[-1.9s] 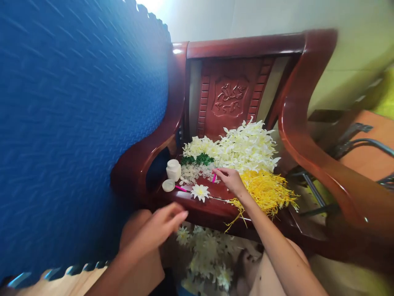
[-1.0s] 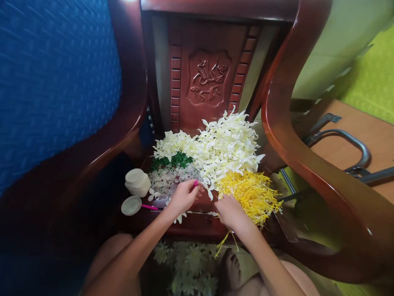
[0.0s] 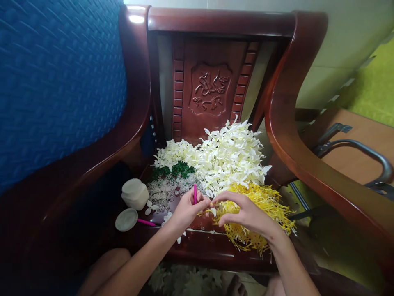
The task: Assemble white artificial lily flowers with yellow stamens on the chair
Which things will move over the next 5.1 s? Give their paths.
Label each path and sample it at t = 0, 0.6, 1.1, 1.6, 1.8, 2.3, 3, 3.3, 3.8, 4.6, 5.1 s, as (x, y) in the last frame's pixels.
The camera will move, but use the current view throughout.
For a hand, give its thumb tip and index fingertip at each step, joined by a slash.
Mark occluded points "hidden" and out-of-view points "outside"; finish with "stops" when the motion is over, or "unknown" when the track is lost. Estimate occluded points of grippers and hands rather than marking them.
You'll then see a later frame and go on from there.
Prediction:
pink-handled needle tool: (195, 193) (188, 191) (196, 196) (190, 192) (190, 193) (187, 191) (207, 201) (213, 206) (204, 197) (209, 211) (196, 197)
yellow stamen strand: (212, 206) (236, 184) (245, 185) (226, 197) (216, 196) (211, 200) (215, 206) (218, 206) (214, 199) (219, 203) (210, 198)
left hand: (213, 201)/(199, 202) (204, 190)/(199, 192) (217, 203)/(201, 204) (212, 197)/(196, 201) (211, 197)/(197, 201) (210, 196)/(201, 201) (220, 209)/(209, 211) (215, 211)/(210, 219) (210, 201)/(209, 211) (217, 212)/(209, 222) (207, 198)/(202, 208)
right hand: (218, 212)/(215, 205) (230, 187)/(229, 189) (242, 185)/(241, 182) (237, 194)/(238, 184) (229, 201)/(217, 193) (214, 205)/(210, 208) (216, 213)/(214, 219) (216, 212)/(216, 220) (217, 206)/(213, 206) (219, 206)/(216, 210) (215, 201)/(215, 186)

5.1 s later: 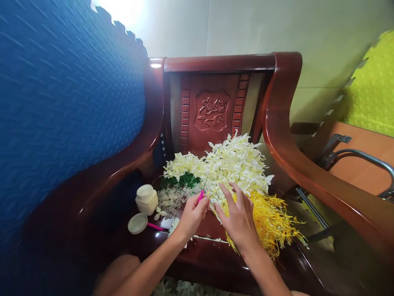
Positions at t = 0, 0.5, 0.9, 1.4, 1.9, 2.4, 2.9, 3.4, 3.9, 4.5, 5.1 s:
pink-handled needle tool: (201, 197) (180, 209) (172, 214) (178, 215) (181, 214) (150, 206) (148, 213) (156, 223) (158, 225) (159, 225) (171, 215)
yellow stamen strand: (213, 200) (192, 200) (190, 200) (190, 196) (189, 197) (194, 201) (192, 199) (190, 197) (186, 206) (181, 208) (181, 202)
left hand: (210, 197)/(206, 208) (178, 206)/(176, 222) (168, 214)/(168, 229) (175, 213)/(176, 227) (178, 213)/(181, 225) (148, 203)/(153, 219) (152, 205)/(152, 217) (167, 215)/(172, 219) (169, 218)/(174, 221) stops
right hand: (218, 203)/(218, 189) (191, 203)/(190, 209) (189, 201)/(188, 209) (190, 199)/(190, 207) (192, 196)/(190, 203) (194, 201)/(193, 205) (183, 209)/(185, 210) (191, 193)/(192, 189) (188, 199)/(187, 197) stops

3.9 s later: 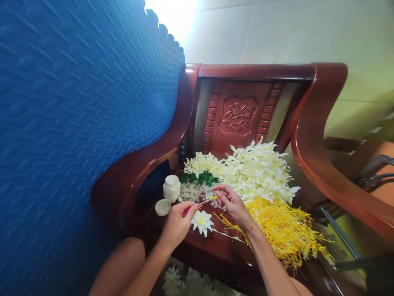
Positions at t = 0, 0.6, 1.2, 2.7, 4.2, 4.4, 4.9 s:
pink-handled needle tool: (188, 210) (190, 210) (200, 203) (206, 196) (219, 198) (220, 205) (219, 196)
yellow stamen strand: (214, 198) (210, 199) (209, 194) hidden (228, 190) (228, 198) (225, 191)
left hand: (199, 205)/(202, 210) (199, 206)/(202, 212) (200, 205)/(202, 212) (206, 201)/(207, 207) (216, 203)/(214, 209) (218, 209)/(215, 216) (216, 200)/(214, 206)
right hand: (217, 192)/(214, 191) (216, 192)/(212, 192) (215, 191)/(213, 191) (221, 187)/(219, 190) (234, 195)/(229, 203) (231, 193)/(228, 195) (231, 185)/(225, 192)

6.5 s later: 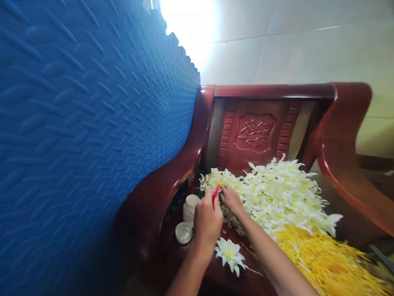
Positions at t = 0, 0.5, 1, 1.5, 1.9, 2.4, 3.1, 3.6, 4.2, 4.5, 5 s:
pink-handled needle tool: (215, 196) (218, 205) (218, 217) (225, 227) (227, 229) (239, 229) (237, 232) (211, 193) (197, 184) (198, 185) (200, 187)
yellow stamen strand: (220, 188) (220, 195) (222, 210) (229, 221) (230, 223) (245, 224) hidden hidden (200, 175) (201, 176) hidden
white fabric petal piece: hidden (226, 185) (235, 204) (237, 214) (237, 218) (245, 219) (241, 225) (211, 189) (200, 180) stops
left hand: (216, 198)/(220, 199) (216, 209)/(222, 216) (216, 220)/(221, 230) (223, 231)/(227, 240) (225, 231)/(230, 241) (238, 233)/(244, 245) (235, 234)/(244, 247) (211, 197)/(217, 198) (197, 187)/(202, 188) (199, 189)/(204, 190) (202, 190)/(208, 192)
right hand: (224, 196)/(222, 194) (221, 182)/(222, 185) (236, 201)/(238, 205) (239, 211)/(241, 217) (241, 217)/(243, 222) (256, 218)/(251, 219) (249, 222)/(245, 228) (227, 197)/(226, 197) (215, 188)/(214, 188) (220, 187)/(219, 186) (224, 187)/(223, 189)

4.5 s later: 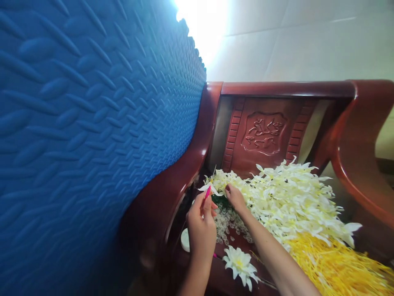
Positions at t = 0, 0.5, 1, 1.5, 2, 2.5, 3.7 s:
pink-handled needle tool: (207, 192) (210, 195) (212, 196) (214, 197) (216, 199) (253, 241) (270, 260)
white fabric petal piece: (210, 188) (212, 188) (213, 190) (217, 190) (220, 192) (253, 235) (276, 252)
second white fabric petal piece: hidden hidden hidden hidden (232, 190) (277, 238) (301, 257)
left hand: (210, 198)/(214, 198) (213, 198)/(219, 200) (215, 199)/(220, 201) (217, 199)/(223, 204) (220, 203)/(226, 210) (253, 245)/(256, 263) (274, 269)/(279, 279)
right hand: (226, 190)/(225, 189) (230, 190)/(229, 192) (231, 190)/(229, 192) (232, 191)/(227, 185) (232, 189)/(232, 188) (273, 230)/(273, 234) (310, 254)/(297, 254)

